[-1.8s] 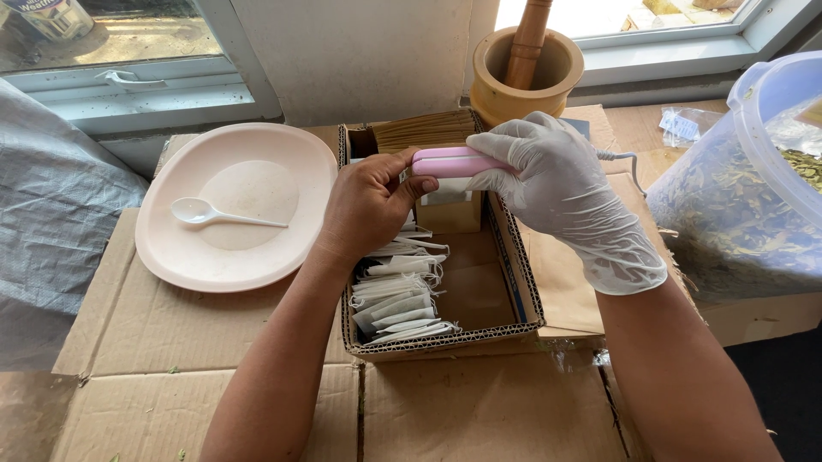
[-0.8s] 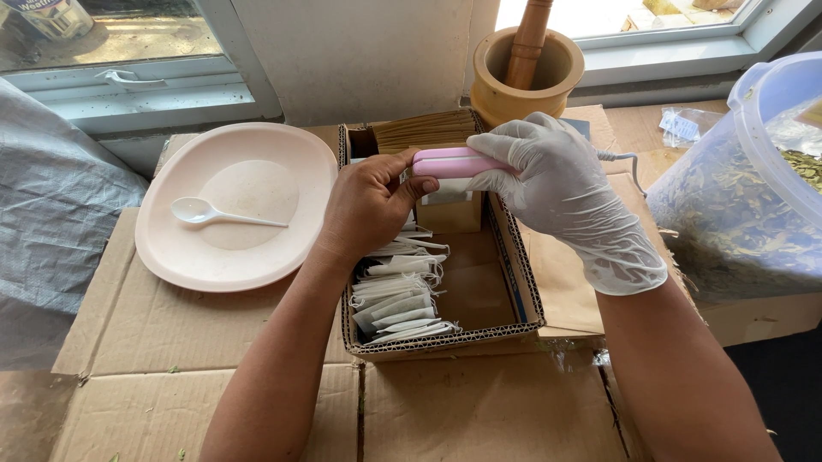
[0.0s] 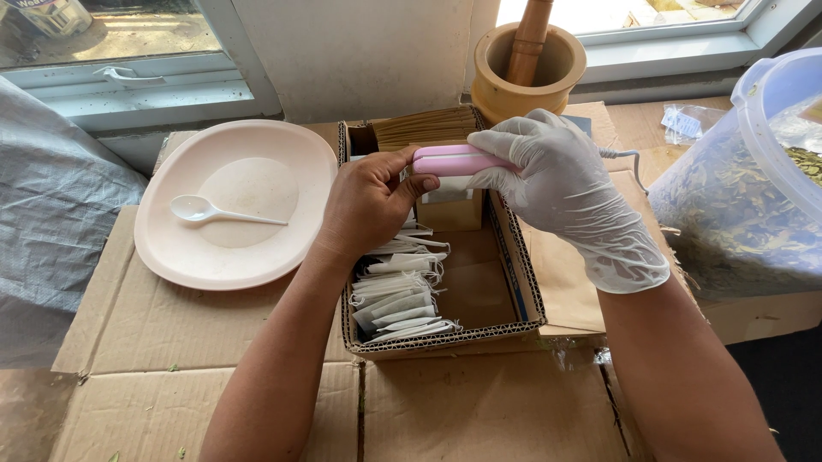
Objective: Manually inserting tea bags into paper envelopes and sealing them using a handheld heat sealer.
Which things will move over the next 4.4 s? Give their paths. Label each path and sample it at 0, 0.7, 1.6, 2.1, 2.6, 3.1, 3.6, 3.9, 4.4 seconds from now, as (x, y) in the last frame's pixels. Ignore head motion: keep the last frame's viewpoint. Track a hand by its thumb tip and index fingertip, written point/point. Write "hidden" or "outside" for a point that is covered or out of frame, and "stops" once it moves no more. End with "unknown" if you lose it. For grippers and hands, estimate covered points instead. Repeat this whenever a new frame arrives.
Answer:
white tea bag: (446, 187) (446, 189) (446, 189) (445, 190) (445, 190) (450, 194) (447, 200) stops
left hand: (435, 178)/(433, 151) (436, 179)/(430, 148) (433, 173)/(436, 158) (434, 174)/(437, 155) (435, 173)/(437, 156) (429, 184)/(421, 132) (428, 186)/(427, 152) (424, 195)/(429, 161) (430, 195)/(424, 191)
right hand: (474, 173)/(470, 137) (478, 172)/(470, 139) (475, 172)/(468, 135) (476, 173)/(468, 135) (476, 173)/(469, 136) (473, 179)/(467, 142) (496, 178)/(475, 139) (484, 181)/(478, 137) (487, 177)/(477, 139)

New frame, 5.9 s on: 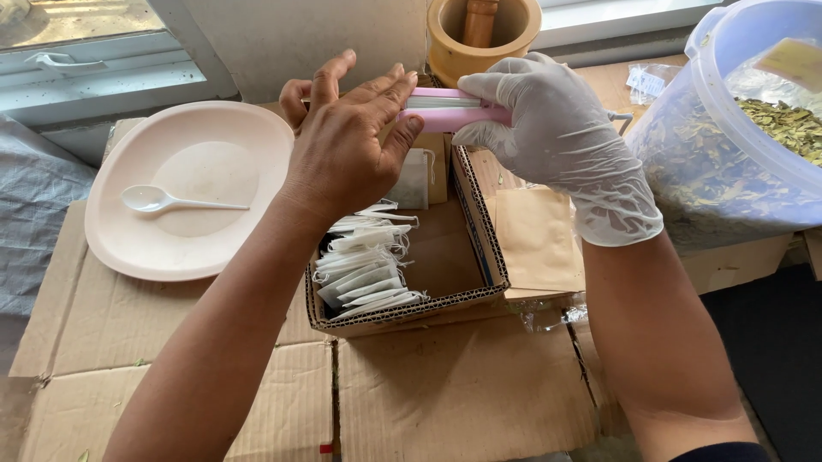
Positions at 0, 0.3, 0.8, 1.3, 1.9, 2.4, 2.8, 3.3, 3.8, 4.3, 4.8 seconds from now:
pink handheld heat sealer: (456, 110) (455, 113) (474, 120) (508, 139) (542, 130) (553, 138) (545, 153) (538, 157) (522, 154) (558, 163) (598, 173)
brown paper envelope: (434, 160) (434, 160) (434, 160) (434, 160) (434, 160) (434, 160) (434, 160) (434, 160) (434, 160) (397, 116) (376, 85)
left hand: (419, 120)/(411, 77) (417, 123)/(408, 75) (433, 123)/(426, 76) (468, 144)/(463, 105) (513, 137)/(501, 99) (489, 141)/(493, 134) (506, 160)/(490, 146) (467, 130)/(467, 118) (402, 156)/(387, 127) (379, 111)/(375, 115) (390, 81)/(363, 46)
right hand: (457, 137)/(456, 87) (452, 139)/(477, 121) (465, 144)/(475, 104) (505, 154)/(505, 117) (531, 147)/(540, 105) (531, 151)/(540, 119) (519, 175)/(530, 133) (534, 156)/(525, 139) (497, 145)/(501, 135) (431, 126)/(426, 68) (460, 74)/(465, 0)

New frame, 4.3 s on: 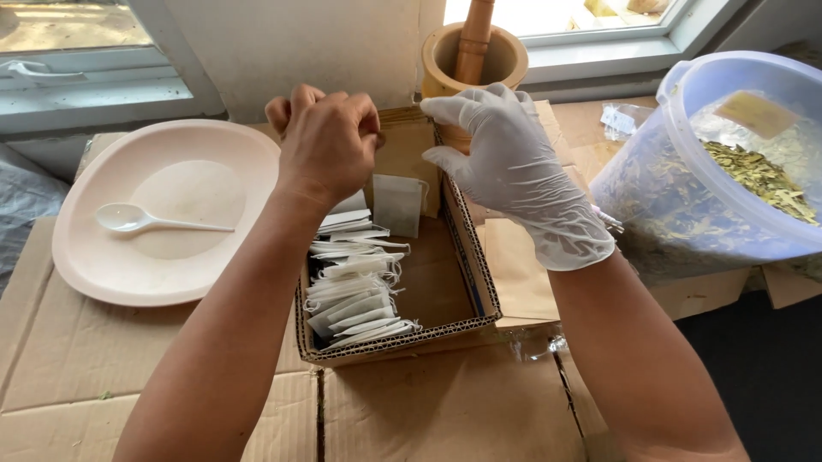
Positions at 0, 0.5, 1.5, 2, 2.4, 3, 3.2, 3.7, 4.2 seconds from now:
pink handheld heat sealer: (553, 199) (590, 210) stops
brown paper envelope: (403, 151) (420, 142) (388, 168) (404, 174) (403, 168) (382, 137) (370, 115) (410, 183) (399, 178)
left hand: (375, 138)/(370, 142) (396, 116)/(372, 83) (383, 153)/(373, 128) (387, 159)/(362, 138) (390, 162)/(366, 143) (364, 146)/(348, 127) (356, 136)/(330, 111) (418, 192)/(376, 104) (389, 167)/(360, 134)
right hand: (427, 156)/(424, 101) (462, 111)/(471, 45) (435, 133)/(436, 86) (419, 152)/(422, 93) (423, 142)/(422, 89) (416, 142)/(426, 80) (418, 147)/(424, 92) (433, 162)/(404, 80) (422, 155)/(413, 84)

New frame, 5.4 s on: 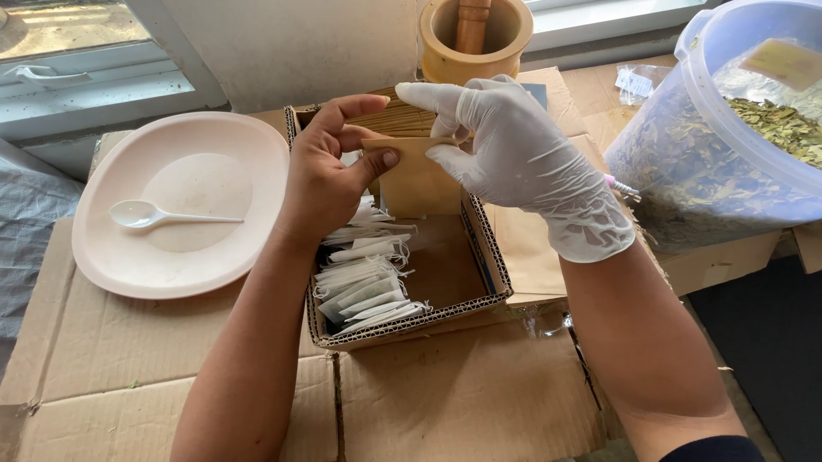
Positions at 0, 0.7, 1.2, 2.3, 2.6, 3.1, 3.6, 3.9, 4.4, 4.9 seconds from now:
brown paper envelope: (416, 175) (412, 177) (410, 173) (415, 161) (417, 142) (412, 141) (409, 136) (407, 133) (410, 138) (406, 121)
left hand: (397, 154)/(381, 107) (406, 162)/(370, 135) (408, 159)/(362, 133) (409, 170)/(380, 134) (398, 178)/(387, 138) (399, 183)/(391, 143) (392, 180)/(391, 143) (393, 176)/(391, 142) (391, 172)/(391, 148) (374, 158)/(377, 146)
right hand: (442, 148)/(400, 87) (425, 152)/(428, 151) (445, 142)/(396, 75) (445, 143)/(403, 55) (454, 120)/(427, 20) (447, 115)/(436, 16) (450, 124)/outside (449, 121)/outside (440, 127)/(431, 10) (435, 123)/(441, 2)

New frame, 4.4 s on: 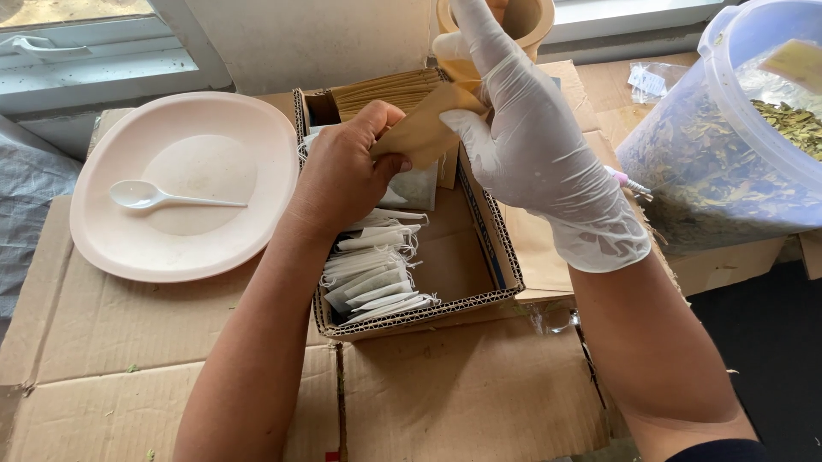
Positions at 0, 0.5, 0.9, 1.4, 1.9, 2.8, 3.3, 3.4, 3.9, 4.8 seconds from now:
white tea bag: (414, 186) (414, 186) (414, 186) (414, 186) (414, 186) (414, 186) (414, 186) (414, 186) (414, 186) (436, 161)
brown paper envelope: (425, 126) (422, 109) (423, 105) (425, 116) (424, 117) (419, 145) (411, 147) (404, 141) (408, 140) (396, 143)
left hand: (403, 161)/(404, 136) (385, 146)/(390, 133) (383, 145)/(391, 128) (399, 159)/(398, 131) (405, 161)/(399, 123) (398, 132)/(394, 82) (418, 171)/(415, 112) (439, 180)/(401, 116) (401, 145)/(377, 109) (395, 138)/(353, 85)
right hand: (458, 115)/outside (453, 110)/outside (448, 110)/outside (453, 106)/outside (448, 103)/outside (433, 142)/(426, 13) (437, 137)/(433, 7) (450, 143)/(442, 8) (464, 64)/(437, 31) (461, 124)/(456, 108)

